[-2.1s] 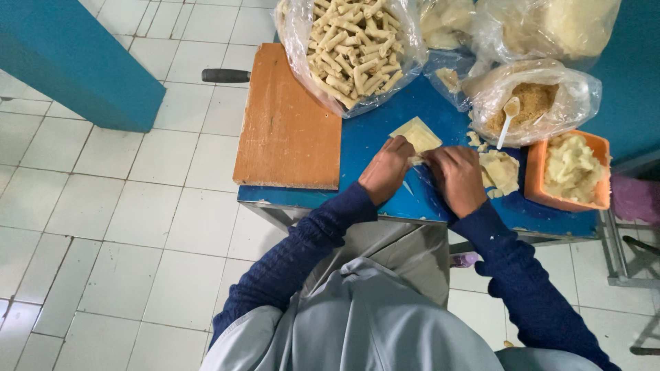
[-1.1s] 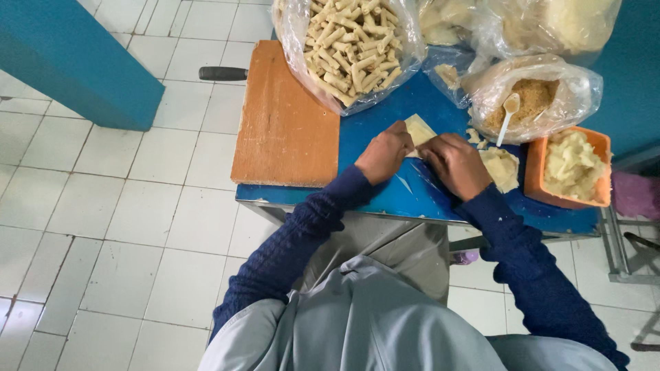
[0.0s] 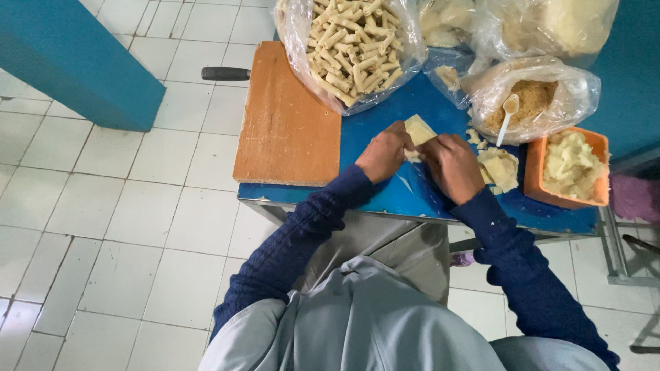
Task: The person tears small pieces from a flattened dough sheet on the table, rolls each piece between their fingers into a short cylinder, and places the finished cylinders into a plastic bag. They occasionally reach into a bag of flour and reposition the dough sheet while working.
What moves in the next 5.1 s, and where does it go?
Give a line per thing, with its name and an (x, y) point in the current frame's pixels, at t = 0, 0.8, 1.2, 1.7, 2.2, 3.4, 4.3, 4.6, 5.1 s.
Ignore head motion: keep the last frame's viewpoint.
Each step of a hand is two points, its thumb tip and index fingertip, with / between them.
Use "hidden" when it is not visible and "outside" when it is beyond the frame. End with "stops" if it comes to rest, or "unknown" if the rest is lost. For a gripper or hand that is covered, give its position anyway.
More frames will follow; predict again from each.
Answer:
white plastic spoon: (507, 117) (507, 117) (507, 117) (507, 117) (507, 117) (518, 120) (520, 132) (446, 169) (411, 185)
thin pale dough wrapper: hidden hidden hidden hidden hidden (422, 138) (458, 148) (407, 171) (404, 172)
left hand: (402, 150)/(409, 149) (409, 151)/(412, 146) (407, 148)/(407, 149) (399, 169)/(409, 147) (397, 175)/(409, 156) (402, 134)/(396, 127) (446, 134)/(440, 132) (392, 159)/(387, 157) (380, 182)/(380, 158)
right hand: (424, 156)/(420, 152) (421, 154)/(423, 148) (420, 154)/(423, 145) (424, 153)/(417, 137) (423, 145)/(411, 115) (518, 135)/(523, 129) (528, 158)/(528, 143) (463, 186)/(458, 172) (438, 202)/(425, 186)

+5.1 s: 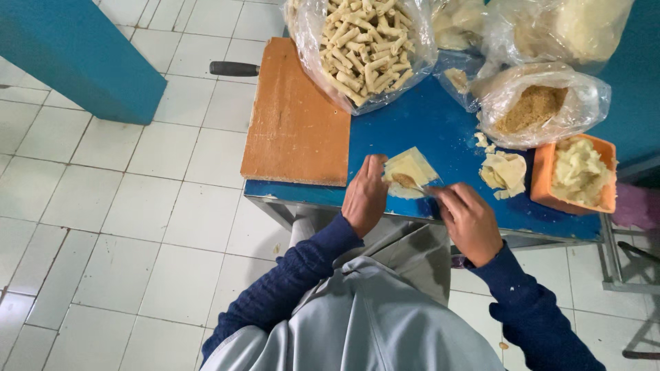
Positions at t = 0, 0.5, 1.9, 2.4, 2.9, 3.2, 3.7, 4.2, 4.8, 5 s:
white plastic spoon: (416, 187) (450, 181) (519, 123) stops
thin pale dough wrapper: (408, 173) (409, 174) (413, 174) (412, 170) (413, 171) (414, 170) (413, 169) (412, 169) (408, 159) (407, 158)
left hand: (385, 183)/(385, 159) (382, 188)/(393, 165) (395, 180)/(398, 166) (401, 183)/(402, 181) (403, 188)/(401, 181) (405, 185)/(402, 177) (403, 172)/(402, 172) (400, 188)/(399, 178) (400, 197)/(407, 181) (403, 199)/(412, 183)
right hand: (441, 204)/(430, 188) (474, 203)/(467, 186) (420, 198)/(416, 186) (419, 180)/(423, 181) (416, 187)/(412, 179) (409, 186)/(411, 177) (411, 182)/(415, 174) (419, 192)/(411, 172) (419, 168)/(407, 136) (414, 163)/(406, 132)

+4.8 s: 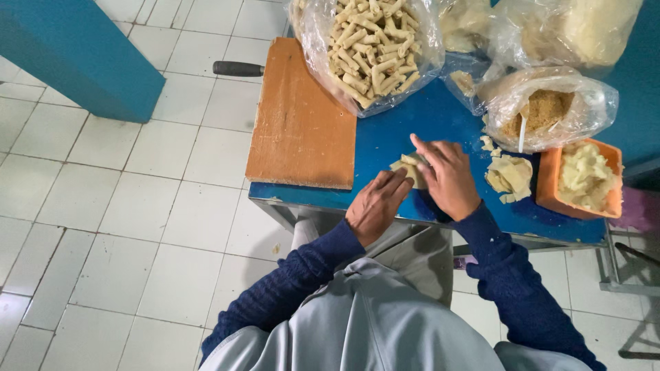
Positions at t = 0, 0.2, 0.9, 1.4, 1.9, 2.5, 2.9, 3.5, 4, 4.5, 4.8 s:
white plastic spoon: (524, 126) (524, 126) (524, 126) (530, 125) (520, 126) (441, 179) (425, 177) (449, 177) (525, 120) stops
left hand: (403, 199)/(410, 183) (406, 201)/(415, 185) (400, 200)/(418, 185) (398, 200)/(417, 187) (393, 200)/(415, 187) (388, 179)/(384, 171) (391, 172)/(387, 172) (393, 172)/(395, 167) (401, 185)/(403, 166) stops
right hand: (421, 169)/(410, 138) (416, 165)/(409, 134) (545, 132)/(543, 131) (530, 146)/(534, 138) (523, 145)/(526, 138) (459, 198)/(454, 184) (455, 195)/(444, 180) (477, 196)/(468, 182) (497, 155)/(497, 147) (434, 196)/(436, 184) (420, 191)/(424, 176)

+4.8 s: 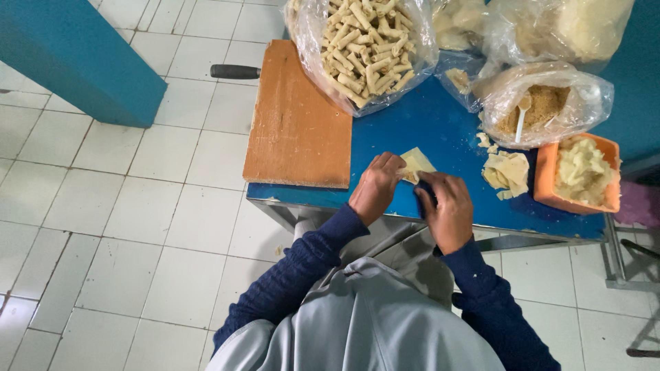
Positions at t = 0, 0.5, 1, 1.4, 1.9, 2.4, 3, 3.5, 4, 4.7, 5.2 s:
left hand: (399, 179)/(402, 166) (401, 187)/(405, 172) (404, 177)/(405, 170) (405, 168)/(408, 168) (401, 171)/(404, 168) (405, 162)/(404, 164) (408, 167)/(403, 158) (388, 176)/(413, 167) (394, 183)/(413, 167) (394, 186)/(409, 167) (393, 189)/(410, 172)
right hand: (419, 189)/(423, 174) (410, 186)/(418, 173) (421, 172)/(422, 173) (416, 171)/(417, 168) (411, 175)/(413, 171) (415, 171)/(419, 165) (413, 169)/(417, 168) (414, 166)/(418, 165) stops

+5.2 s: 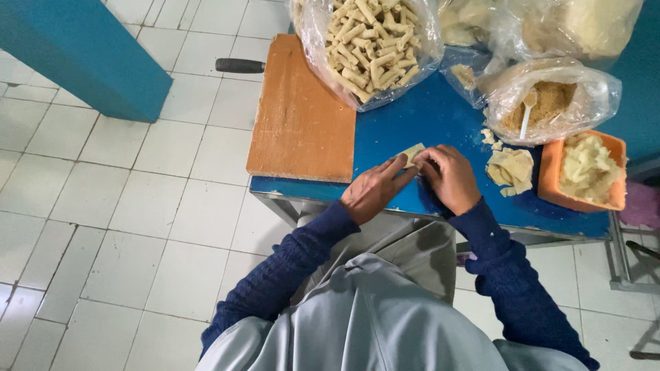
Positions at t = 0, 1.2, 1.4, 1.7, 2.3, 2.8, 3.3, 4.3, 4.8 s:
white plastic spoon: (527, 112) (527, 112) (527, 112) (527, 112) (527, 112) (527, 112) (527, 112) (536, 115) (523, 131)
thin pale dough wrapper: (412, 157) (410, 160) (411, 160) (412, 159) (413, 158) (411, 150) (413, 92) hidden hidden
thin pale dough wrapper: hidden hidden hidden hidden hidden (419, 164) (419, 164) (438, 165) (412, 174)
left hand: (396, 186)/(413, 168) (390, 191)/(409, 174) (391, 190)/(410, 173) (400, 170)/(408, 159) (396, 169)/(406, 161) (395, 189)/(406, 172) (400, 183)/(409, 172) (427, 158)/(425, 155) (392, 164)/(394, 164)
right hand: (418, 163)/(419, 160) (419, 169)/(412, 158) (417, 170)/(412, 161) (415, 166)/(416, 162) (417, 166)/(419, 163) (430, 157)/(418, 135) (424, 94)/(423, 68) (539, 136)/(542, 127) (533, 146)/(532, 139)

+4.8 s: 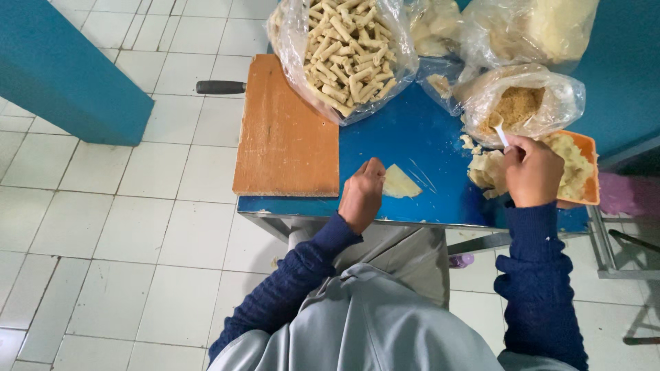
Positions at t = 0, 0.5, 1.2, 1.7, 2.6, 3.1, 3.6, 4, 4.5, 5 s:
white plastic spoon: (501, 133) (474, 158) (412, 186) (514, 129) (501, 116) stops
left hand: (379, 174)/(380, 173) (373, 186)/(374, 169) (382, 180)/(383, 165) (389, 195)/(389, 173) (392, 199)/(392, 176) (392, 195)/(392, 177) (394, 200)/(394, 178) (390, 178)/(392, 174) (394, 186)/(390, 180) (394, 172)/(391, 171)
right hand: (512, 147)/(511, 140) (494, 183)/(489, 169) (454, 203)/(438, 188) (532, 151)/(531, 142) (425, 186)/(426, 184) (421, 185)/(424, 184) (409, 192)/(405, 181) (406, 177)/(404, 172) (398, 184)/(401, 179) (402, 175)/(402, 171)

